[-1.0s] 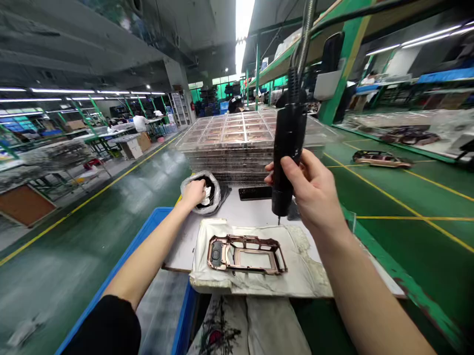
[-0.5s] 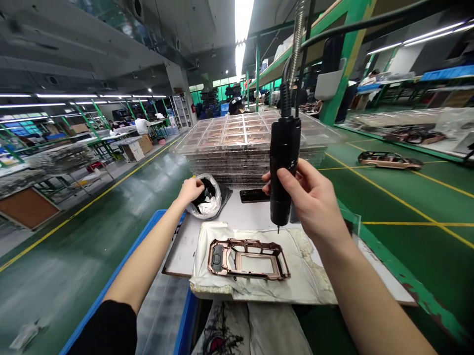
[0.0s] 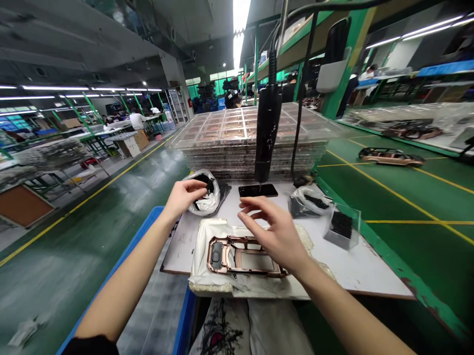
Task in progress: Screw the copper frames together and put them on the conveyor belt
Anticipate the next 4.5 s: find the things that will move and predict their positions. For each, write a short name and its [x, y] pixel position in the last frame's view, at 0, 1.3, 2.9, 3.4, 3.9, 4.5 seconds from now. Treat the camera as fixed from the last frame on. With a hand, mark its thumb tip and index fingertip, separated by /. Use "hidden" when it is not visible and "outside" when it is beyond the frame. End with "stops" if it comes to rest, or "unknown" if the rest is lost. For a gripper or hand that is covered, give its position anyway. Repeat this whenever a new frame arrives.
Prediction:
black electric screwdriver: [267, 133] [267, 133] hidden hidden [355, 231] [363, 244]
copper toy car frame: [244, 256] [229, 258] hidden hidden hidden [245, 259]
small black plastic part: [205, 187] [219, 249] hidden hidden hidden hidden
left hand: [206, 190]/[205, 187] [212, 245]/[216, 234] [347, 231]/[352, 230] [348, 216]/[336, 224] [343, 222]/[344, 230] [326, 200]/[318, 195]
right hand: [243, 214]/[241, 202] [227, 260]/[219, 259] unknown

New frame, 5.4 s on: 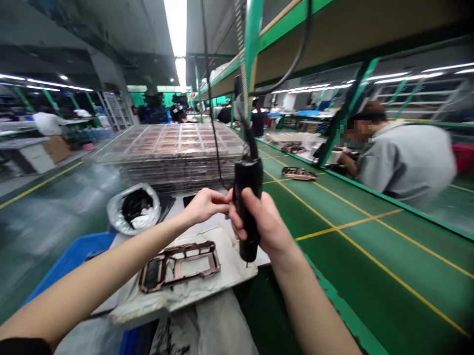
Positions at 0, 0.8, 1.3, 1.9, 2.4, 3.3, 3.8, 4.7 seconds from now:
black electric screwdriver: [248, 207] [161, 193] [162, 194] [162, 204] [160, 211] [157, 210] [166, 201] [164, 223]
copper toy car frame: [180, 266] [180, 266] [180, 266] [180, 266] [168, 269] stops
left hand: [232, 209]/[231, 211] [169, 273]/[169, 257] [169, 273]/[171, 263] [140, 253]/[149, 246] [156, 269]/[160, 271] [160, 263]/[160, 266] [164, 262]/[165, 263] [150, 259]/[156, 264]
right hand: [238, 189]/[229, 210] [178, 167]/[147, 194] [177, 171]/[149, 197] [178, 191]/[151, 204] [172, 198]/[150, 209] [175, 194]/[146, 208] [185, 188]/[151, 205] [180, 213]/[149, 228]

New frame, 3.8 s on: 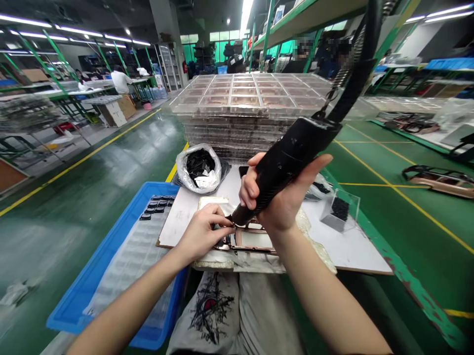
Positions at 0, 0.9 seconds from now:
black electric screwdriver: [283, 166] [266, 193]
left hand: [234, 228]/[235, 229] [217, 219]/[221, 225]
right hand: [337, 150]/[253, 166] [303, 187]/[238, 194]

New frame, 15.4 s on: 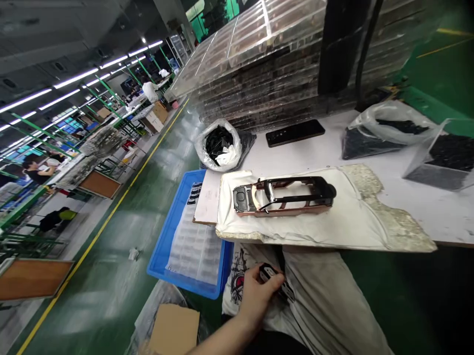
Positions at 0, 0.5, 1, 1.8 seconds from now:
left hand: [284, 275]/[280, 275] [284, 279]/[269, 271] [282, 274]/[278, 263] [292, 282]/[288, 269]

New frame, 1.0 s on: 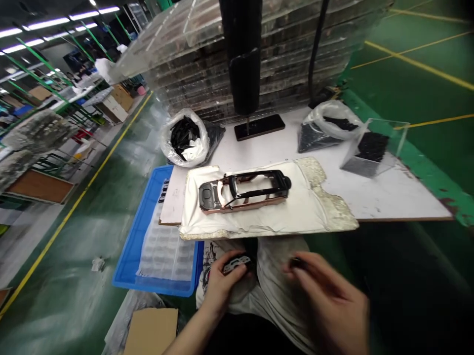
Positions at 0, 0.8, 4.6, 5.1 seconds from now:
left hand: [246, 265]/[244, 254] [254, 271]/[252, 258] unknown

